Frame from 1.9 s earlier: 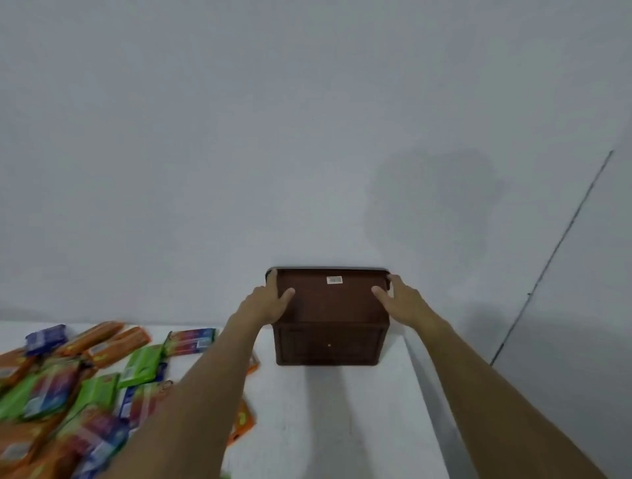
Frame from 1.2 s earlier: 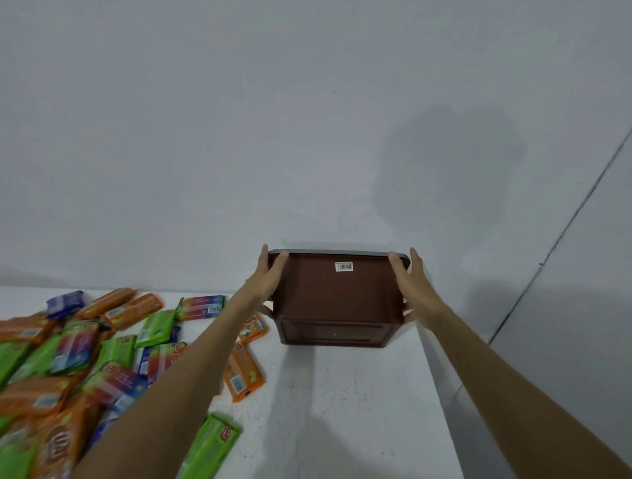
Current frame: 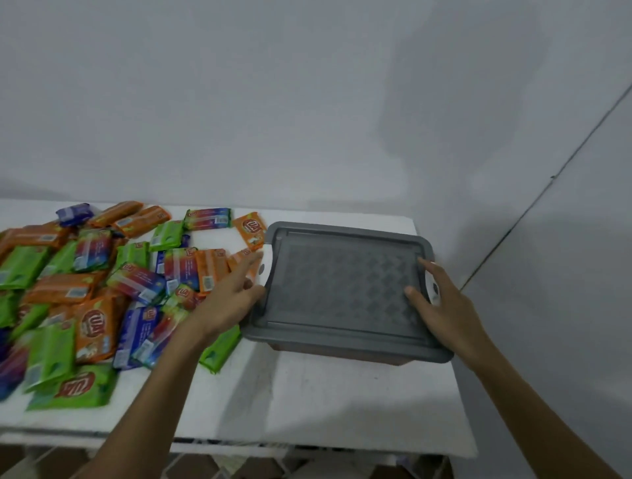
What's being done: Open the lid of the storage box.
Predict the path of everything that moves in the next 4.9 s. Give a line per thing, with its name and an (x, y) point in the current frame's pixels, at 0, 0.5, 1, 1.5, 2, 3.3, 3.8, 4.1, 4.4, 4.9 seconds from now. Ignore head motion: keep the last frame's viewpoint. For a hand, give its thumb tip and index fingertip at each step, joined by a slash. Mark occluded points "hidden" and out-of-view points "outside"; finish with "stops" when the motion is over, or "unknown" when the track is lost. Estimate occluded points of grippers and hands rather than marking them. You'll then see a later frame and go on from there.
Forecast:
brown plastic storage box: (343, 321) (342, 338) (340, 337) (340, 337) (340, 337) (340, 337) (340, 337) (340, 337) (340, 337) (335, 347)
gray plastic box lid: (346, 288) (345, 312) (343, 312) (343, 312) (345, 308) (352, 157) (347, 177) stops
left hand: (262, 285)/(266, 249) (274, 292)/(256, 275) (245, 287)/(250, 299) (237, 288)/(235, 283) (259, 291)/(251, 285) (298, 169)/(290, 140) (304, 194)/(298, 163) (299, 199)/(292, 169) (295, 236)/(295, 226) (279, 289)/(274, 257)
right hand: (405, 286)/(419, 257) (413, 305)/(428, 274) (441, 299)/(439, 274) (458, 301)/(451, 291) (435, 317)/(433, 298) (412, 166)/(415, 135) (395, 189)/(398, 161) (393, 197)/(399, 169) (388, 240)/(385, 225) (385, 278)/(381, 267)

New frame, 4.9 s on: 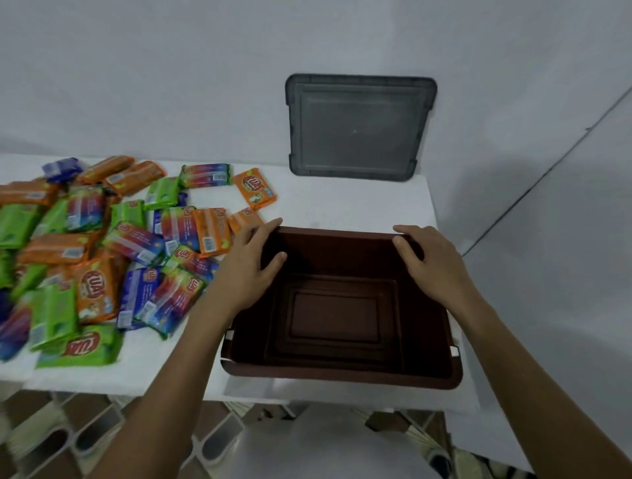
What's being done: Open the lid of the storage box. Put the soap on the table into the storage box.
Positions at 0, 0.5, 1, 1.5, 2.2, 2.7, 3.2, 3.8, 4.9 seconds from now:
brown plastic storage box: (341, 308) (341, 327) stops
orange soap packet: (244, 221) (244, 221) (244, 221) (246, 232) (273, 196) (300, 271) (298, 293) (295, 301) (295, 304)
orange soap packet: (212, 230) (212, 230) (212, 230) (221, 235) (206, 207) (242, 223) (244, 234) (248, 235) (359, 298)
left hand: (284, 250)/(278, 216) (274, 264)/(269, 230) (204, 244)/(202, 223) (213, 258)/(211, 208) (192, 199)/(196, 205) (221, 212)/(213, 231) (220, 224)/(233, 206) (226, 223)/(240, 204) (262, 254)/(271, 242)
right hand: (398, 240)/(394, 227) (396, 256)/(394, 246) (264, 221)/(265, 206) (238, 256)/(242, 220) (287, 188)/(282, 175) (319, 265)/(314, 248) (312, 289)/(303, 277) (308, 304)/(303, 288) (372, 300)/(365, 279)

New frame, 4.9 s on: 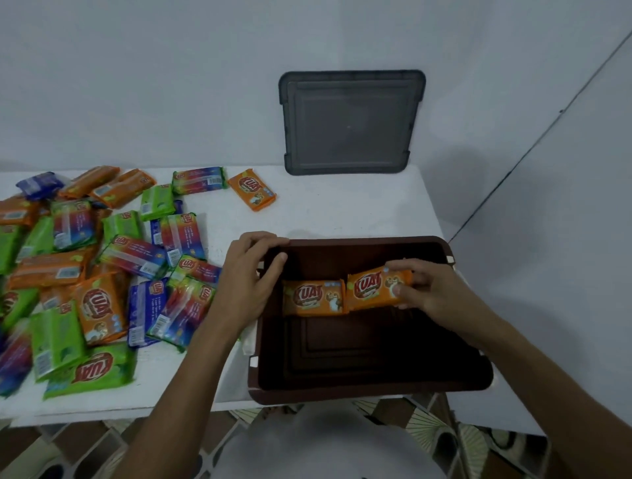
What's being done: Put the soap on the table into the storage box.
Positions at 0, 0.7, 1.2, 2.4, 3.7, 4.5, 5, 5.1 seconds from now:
orange soap packet: (378, 287) (370, 296) stops
orange soap packet: (252, 190) (252, 190) (252, 190) (274, 181) (308, 292) (311, 297) stops
rainbow soap packet: (182, 237) (182, 237) (182, 237) (186, 207) (267, 240) (305, 246) (378, 286) (375, 288)
left hand: (280, 254)/(287, 240) (279, 255)/(285, 239) (222, 235)/(223, 224) (201, 204)/(176, 174) (260, 250)/(244, 213) (290, 256)/(282, 214) (274, 270)/(269, 238) (272, 270)/(269, 239)
right hand: (393, 287)/(383, 268) (382, 296)/(378, 284) (288, 193)/(292, 190) (284, 195)/(277, 163) (320, 304)/(309, 281) (329, 250)/(323, 226) (393, 287)/(383, 265) (390, 289)/(381, 267)

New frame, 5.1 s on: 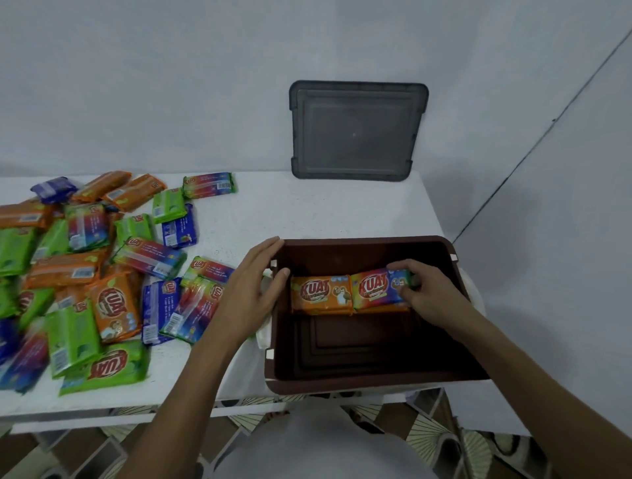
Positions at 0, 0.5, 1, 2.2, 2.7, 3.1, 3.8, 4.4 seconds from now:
green soap packet: (248, 308) (248, 308) (248, 308) (227, 303) (221, 233) (312, 237) (327, 284) (317, 289)
rainbow soap packet: (195, 309) (195, 309) (193, 303) (175, 301) (151, 274) (233, 254) (273, 258) (277, 259)
left hand: (285, 268)/(281, 239) (284, 268)/(280, 238) (201, 315)/(180, 289) (174, 324)/(144, 281) (164, 276)/(121, 237) (247, 264)/(237, 222) (285, 271)/(284, 227) (289, 277)/(286, 222)
right hand: (397, 287)/(388, 266) (385, 289)/(386, 273) (235, 263)/(231, 247) (209, 315)/(208, 272) (239, 232)/(217, 216) (329, 226)/(319, 203) (334, 277)/(330, 266) (324, 246)/(329, 251)

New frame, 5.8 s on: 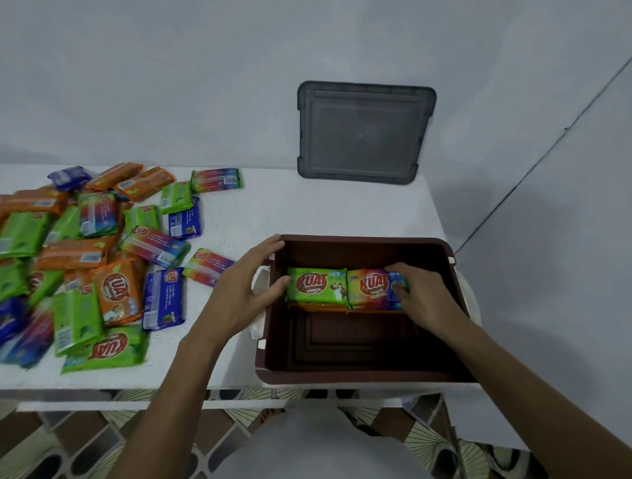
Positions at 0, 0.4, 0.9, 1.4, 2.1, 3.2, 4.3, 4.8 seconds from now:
rainbow soap packet: (209, 268) (209, 268) (209, 268) (204, 269) (216, 237) (319, 277) (317, 284) (317, 284)
blue soap packet: (163, 298) (163, 298) (171, 290) (169, 294) (179, 286) (266, 242) (301, 248) (394, 271)
left hand: (287, 277)/(283, 240) (286, 275)/(285, 244) (180, 288)/(165, 268) (192, 311)/(160, 286) (191, 307)/(169, 271) (282, 259)/(261, 214) (308, 272)/(297, 216) (292, 272)/(291, 243)
right hand: (393, 282)/(389, 265) (383, 277)/(383, 257) (227, 245)/(224, 227) (218, 290)/(200, 252) (225, 227)/(218, 214) (335, 271)/(330, 252) (319, 242)/(318, 218) (418, 271)/(412, 246)

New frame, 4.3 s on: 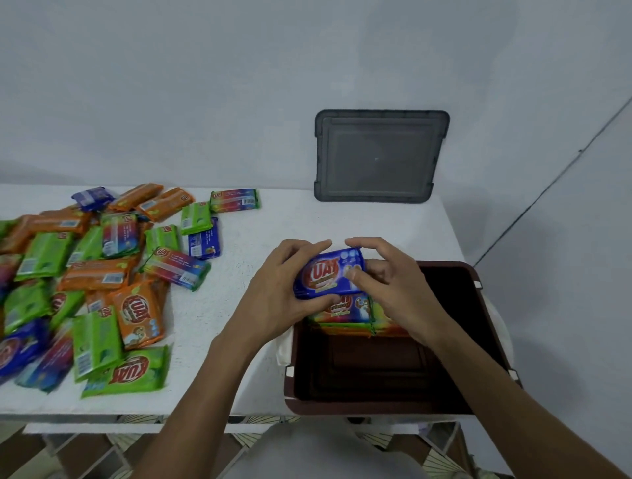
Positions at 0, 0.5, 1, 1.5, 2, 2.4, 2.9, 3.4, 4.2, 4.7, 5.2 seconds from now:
blue soap packet: (329, 273) (423, 295) (402, 308) (400, 302) stops
rainbow soap packet: (235, 200) (235, 200) (235, 200) (235, 200) (229, 199) (232, 201) (251, 189) (306, 188) (344, 294) (340, 299) (339, 307)
green soap packet: (196, 217) (196, 217) (196, 217) (196, 217) (196, 217) (195, 213) (188, 207) (230, 206) (297, 256) (304, 261) (328, 269)
left hand: (337, 297)/(325, 240) (318, 296)/(316, 267) (308, 294)/(314, 273) (258, 257)/(255, 236) (211, 221)/(174, 212) (212, 218)/(183, 218) (203, 212)/(167, 187) (241, 220)/(225, 187) (308, 272)/(308, 232) (317, 277)/(313, 239) (338, 295)/(336, 229)
right hand: (349, 268)/(347, 243) (447, 297)/(440, 271) (419, 306)/(420, 287) (321, 220)/(321, 209) (238, 205)/(235, 188) (237, 208)/(230, 189) (256, 183)/(252, 176) (316, 187)/(314, 173) (362, 298)/(354, 271) (359, 295)/(351, 272) (343, 266)/(343, 237)

